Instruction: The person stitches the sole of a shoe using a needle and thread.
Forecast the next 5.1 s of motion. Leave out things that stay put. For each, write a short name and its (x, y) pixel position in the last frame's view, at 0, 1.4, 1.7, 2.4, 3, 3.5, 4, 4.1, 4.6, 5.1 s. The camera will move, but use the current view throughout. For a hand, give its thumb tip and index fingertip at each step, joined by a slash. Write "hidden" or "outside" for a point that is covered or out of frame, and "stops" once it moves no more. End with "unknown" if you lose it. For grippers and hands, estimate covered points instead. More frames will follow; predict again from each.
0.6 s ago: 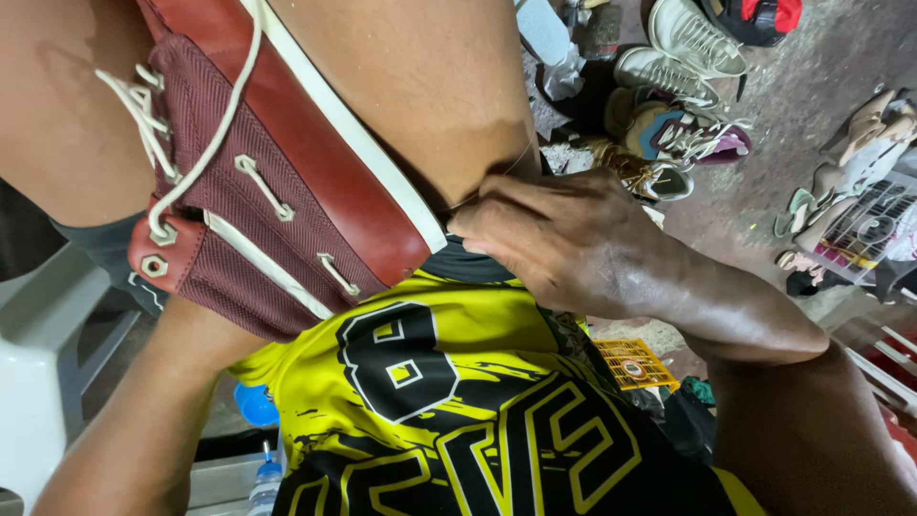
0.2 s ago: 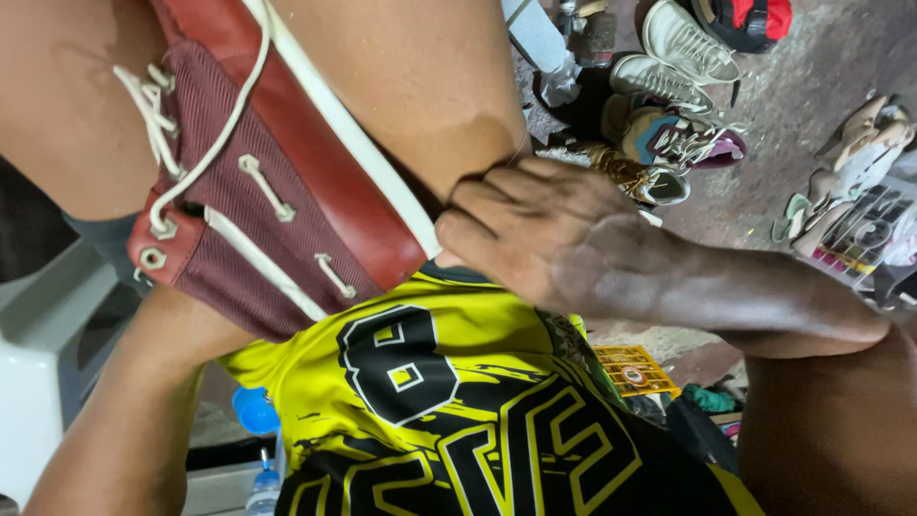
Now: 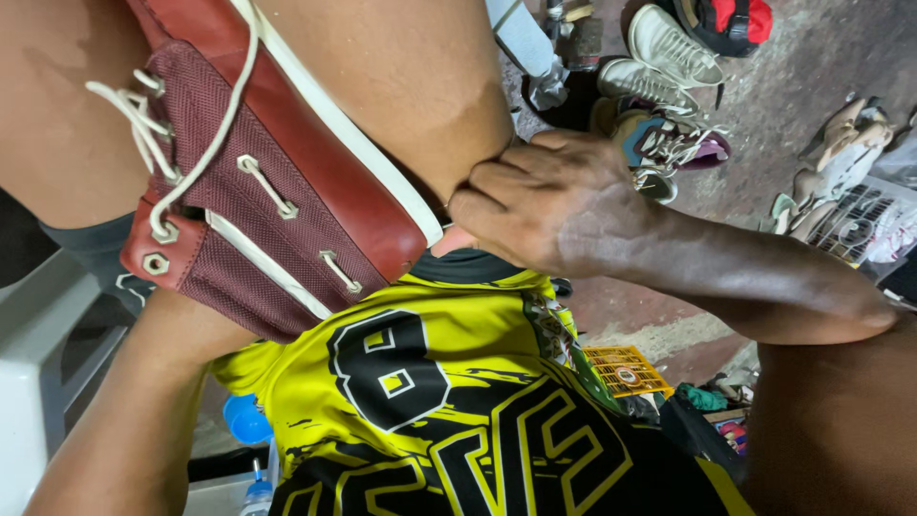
red boat shoe with white sole: (279, 165) (270, 149) (263, 153) (213, 185) (212, 155) (180, 143) (185, 121) (181, 125) (200, 173) (192, 155)
stitching awl needle: (449, 224) hidden (435, 207) (474, 244) (520, 246) (563, 247) (438, 263) (492, 254) (528, 237) (467, 272)
thin white thread: hidden hidden hidden (426, 241) (406, 241) (384, 242) (300, 236) (395, 265) (410, 234) (398, 235)
left hand: (310, 280)/(299, 195) (306, 268)/(296, 188) (307, 266)/(296, 184) (276, 332)/(246, 302) (339, 277)/(339, 222) (274, 259)/(289, 190) (242, 245)/(246, 184) (242, 247)/(255, 182) (373, 282)/(365, 193) (342, 266)/(317, 178)
right hand: (451, 240)/(480, 203) (425, 245)/(457, 210) (437, 242)/(488, 194) (480, 250)/(526, 218) (428, 329)/(394, 268) (487, 265)/(488, 271) (385, 258)/(396, 241) (418, 265)/(428, 258) (451, 266)/(442, 214) (402, 266)/(405, 262)

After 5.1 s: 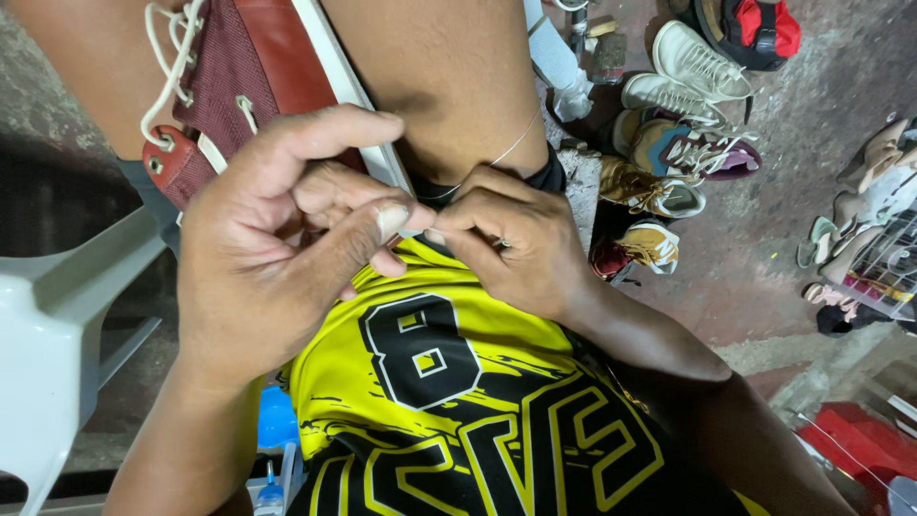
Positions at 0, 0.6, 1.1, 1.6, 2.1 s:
red boat shoe with white sole: (269, 97) (278, 116) (284, 121) (301, 136) (317, 137)
stitching awl needle: (502, 244) (472, 231) (501, 221) (532, 210) (489, 196)
thin white thread: (444, 193) (451, 269) (446, 200) (462, 217) (461, 180)
left hand: (395, 210)/(382, 123) (455, 282)/(442, 123) (475, 270)/(435, 97) (169, 223)/(191, 226) (351, 233)/(332, 154)
right hand: (440, 233)/(443, 229) (433, 228)/(436, 215) (735, 84)/(707, 70) (514, 231)/(497, 166) (415, 249)/(424, 139)

